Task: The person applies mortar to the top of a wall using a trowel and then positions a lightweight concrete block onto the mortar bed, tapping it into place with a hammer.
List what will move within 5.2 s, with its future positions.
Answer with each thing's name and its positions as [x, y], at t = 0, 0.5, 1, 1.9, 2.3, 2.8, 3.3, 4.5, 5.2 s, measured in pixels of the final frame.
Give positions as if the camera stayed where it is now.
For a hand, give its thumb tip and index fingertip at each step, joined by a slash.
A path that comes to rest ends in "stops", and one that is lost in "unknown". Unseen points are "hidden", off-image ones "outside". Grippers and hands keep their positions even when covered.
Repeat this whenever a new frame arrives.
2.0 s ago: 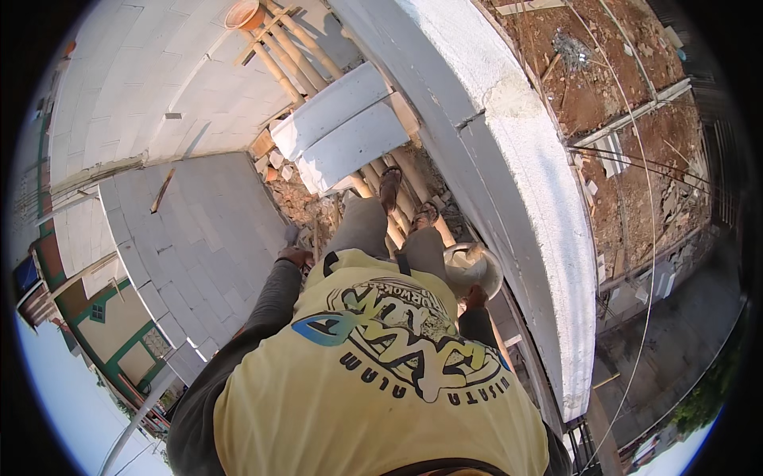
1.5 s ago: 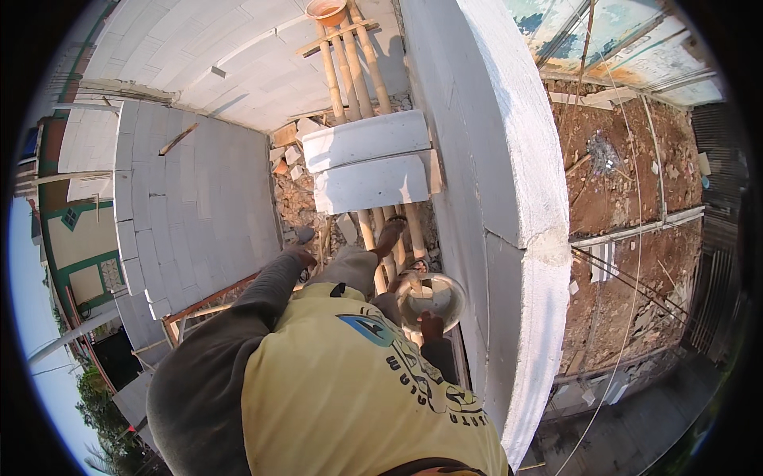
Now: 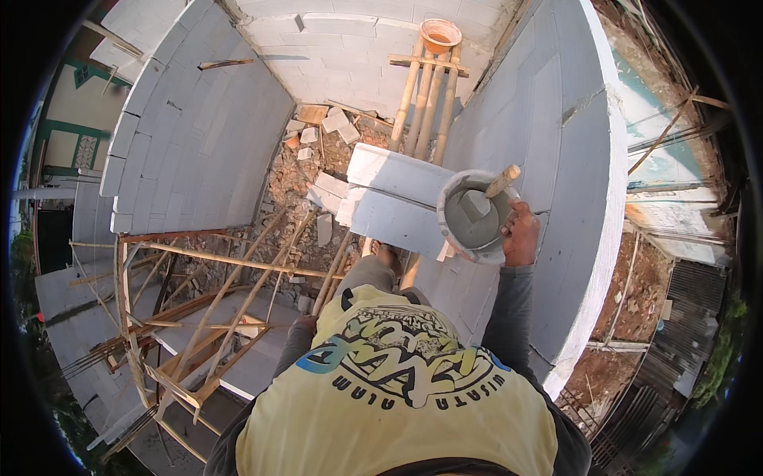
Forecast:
white mortar bucket: [479, 215] [514, 156] [502, 102] [494, 44] [470, 46] [447, 56] stops
wooden-handled trowel: [489, 194] [531, 140] [519, 92] [496, 41] [475, 43] [453, 54] stops
hatchet-style hammer: hidden hidden hidden [354, 137] [353, 110] [341, 121] [368, 58] outside [543, 30]
pink and black tape measure: hidden hidden hidden hidden hidden hidden [372, 63] outside outside
left hand: [319, 327]/[316, 328] [313, 326]/[309, 324] [325, 289]/[322, 289] [374, 148]/[353, 151] [364, 120]/[355, 126] [350, 125]/[340, 130] [381, 65]/[370, 65] outside outside
right hand: [516, 201]/[512, 203] [592, 118]/[581, 122] [551, 69]/[540, 74] [514, 33]/[510, 37] [478, 41]/[477, 43] [456, 59]/[453, 60] [466, 74]/[469, 80] outside [527, 25]/[530, 30]

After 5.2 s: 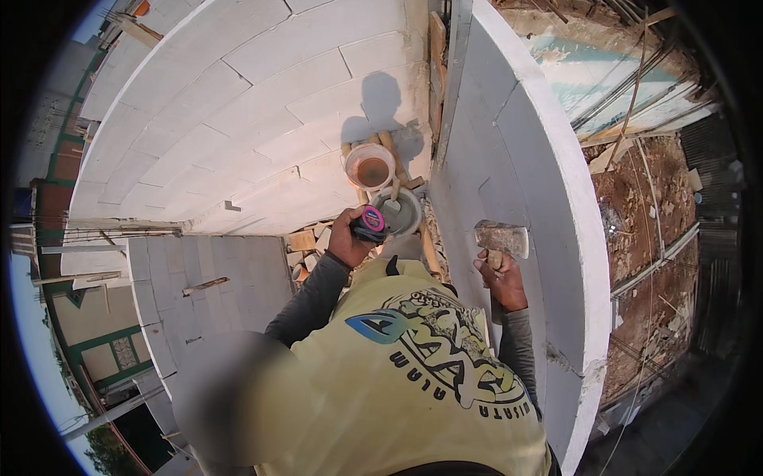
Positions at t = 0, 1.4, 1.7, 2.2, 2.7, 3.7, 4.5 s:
hatchet-style hammer: [500, 243] [466, 192] [454, 156] [409, 111] [379, 142] [396, 170] [397, 139]
pink and black tape measure: [370, 224] outside outside hidden hidden hidden hidden
left hand: [356, 207]/[370, 209] outside outside [427, 162]/[434, 170] [412, 168]/[417, 175] [423, 247]/[419, 248] [430, 227]/[430, 229]
right hand: [477, 262]/[483, 258] [463, 263]/[465, 260] [458, 239]/[463, 237] [428, 173]/[434, 167] [415, 209]/[420, 189] [425, 255]/[429, 256] [416, 164]/[421, 158]

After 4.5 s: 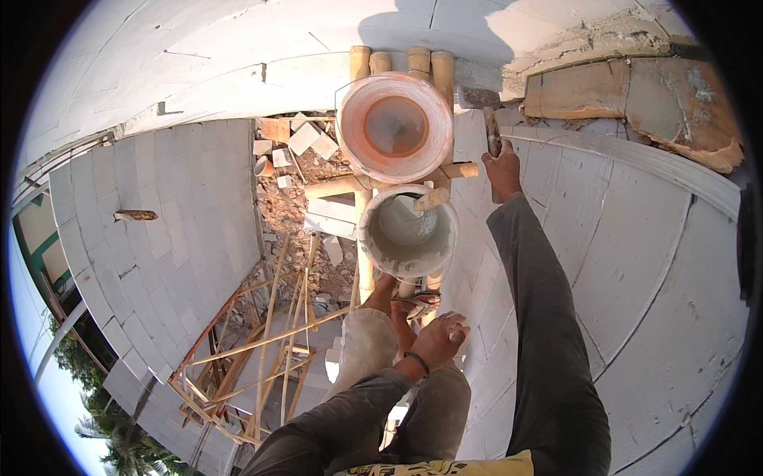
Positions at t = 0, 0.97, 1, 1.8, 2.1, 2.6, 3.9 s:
white mortar bucket: [408, 231] [408, 231] [408, 231] [408, 231] [410, 232] [450, 286] [522, 444]
wooden-handled trowel: [422, 203] [422, 203] [422, 203] [422, 203] [422, 203] hidden [465, 420]
hatchet-style hammer: [486, 111] [390, 66] [392, 67] [446, 86] stops
left hand: [465, 331]/[463, 321] [449, 320]/[450, 301] [449, 320]/[450, 302] [431, 307]/[422, 280] [396, 308]/[384, 281] [444, 350]/[451, 305] outside
right hand: [485, 154]/[496, 144] [438, 90]/[439, 73] [438, 91]/[438, 73] [449, 266]/[440, 262] [422, 252]/[411, 249] [440, 352]/[451, 336] outside

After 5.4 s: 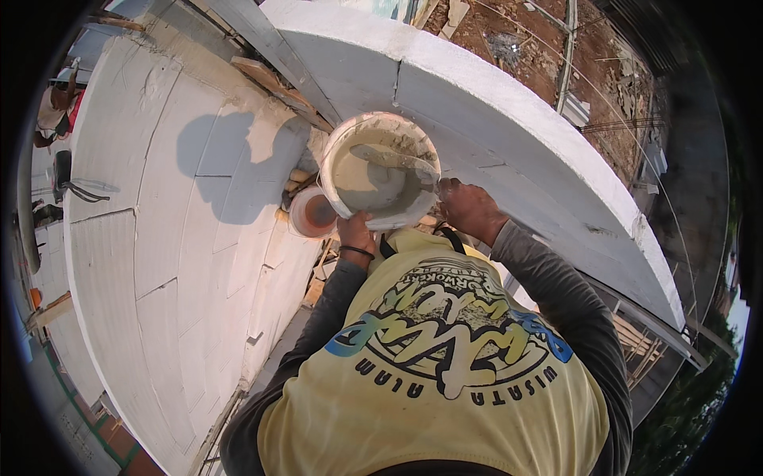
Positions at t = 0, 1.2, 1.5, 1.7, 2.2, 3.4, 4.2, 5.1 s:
white mortar bucket: [380, 170] [385, 180] [386, 177] [386, 172] [377, 175] [380, 174] [351, 155] [345, 173]
wooden-handled trowel: [411, 165] [429, 188] [408, 162] [401, 176] [383, 165] [401, 184] [372, 18] [343, 10]
left hand: [366, 212]/[357, 194] [373, 228]/[367, 212] [374, 226]/[367, 208] [373, 224]/[369, 209] [368, 226]/[357, 209] [369, 225]/[363, 207] [341, 210]/[338, 194] [329, 219]/[317, 196]
right hand: [447, 203]/[446, 190] [459, 222]/[457, 221] [446, 197]/[446, 189] [436, 207]/[435, 203] [420, 189]/[417, 186] [431, 212]/[435, 212] [401, 70]/[408, 72] [374, 39]/[381, 35]

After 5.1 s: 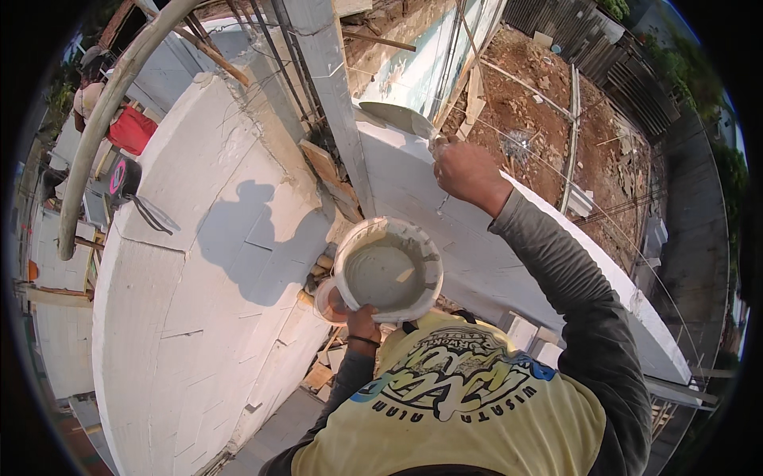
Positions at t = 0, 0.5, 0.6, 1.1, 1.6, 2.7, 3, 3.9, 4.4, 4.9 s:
white mortar bucket: [387, 269] [379, 275] [379, 280] [392, 278] [413, 259] [418, 266] [414, 259] [430, 265] [420, 276] [430, 303]
wooden-handled trowel: [411, 124] [405, 104] [397, 105] [430, 141] [446, 267] [441, 282] [432, 275] [446, 278] [432, 286] [440, 311]
left hand: [373, 309]/[362, 286] [367, 319]/[357, 297] [367, 324]/[357, 303] [383, 325]/[373, 304] [400, 294]/[390, 284] [395, 305]/[393, 289] [387, 293]/[391, 284] [404, 289]/[406, 290] [401, 313]/[399, 302] [425, 338]/[417, 326]
right hand: [445, 164]/[448, 159] [427, 142]/[430, 143] [421, 142]/[422, 135] [480, 185]/[471, 155] [485, 280]/[484, 268] [464, 299]/[464, 303] [455, 301]/[452, 297] [464, 295]/[464, 288] [457, 306]/[453, 298] [473, 320]/[467, 314]

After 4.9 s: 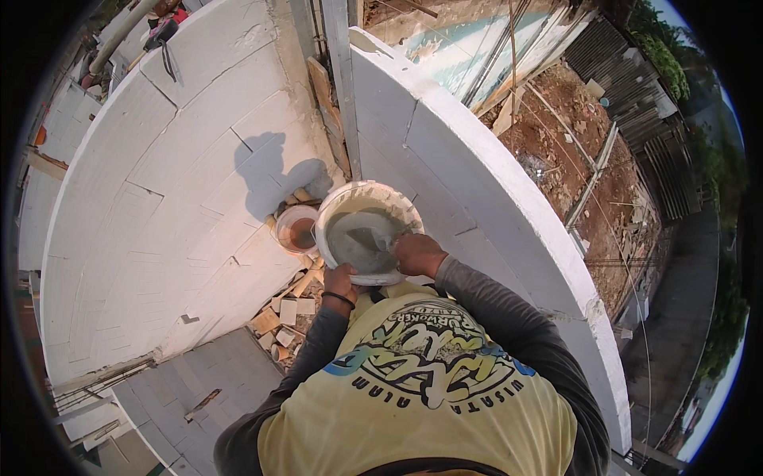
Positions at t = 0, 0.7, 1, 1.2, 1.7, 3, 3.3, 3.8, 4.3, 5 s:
white mortar bucket: [368, 232] [372, 228] [366, 218] [368, 212] [365, 185] [367, 200] [367, 201] [366, 200] [359, 189] [358, 193]
wooden-handled trowel: [374, 240] [401, 237] [396, 225] [393, 219] [389, 201] [373, 201] [378, 206] [373, 205] [369, 191] [358, 200]
left hand: [352, 265]/[349, 253] [352, 261]/[352, 254] [340, 246]/[342, 243] [337, 235]/[338, 236] [338, 199]/[338, 201] [348, 228]/[346, 220] [348, 225]/[336, 213] [348, 226]/[339, 209] [335, 216]/[339, 206] [327, 219]/[330, 209]
right hand: [404, 261]/[402, 255] [433, 273]/[430, 260] [424, 265]/[423, 255] [418, 262]/[416, 251] [409, 238]/[409, 227] [407, 242]/[413, 231] [407, 237]/[414, 223] [400, 230]/[406, 218] [395, 227]/[399, 216] [391, 239]/[390, 230]

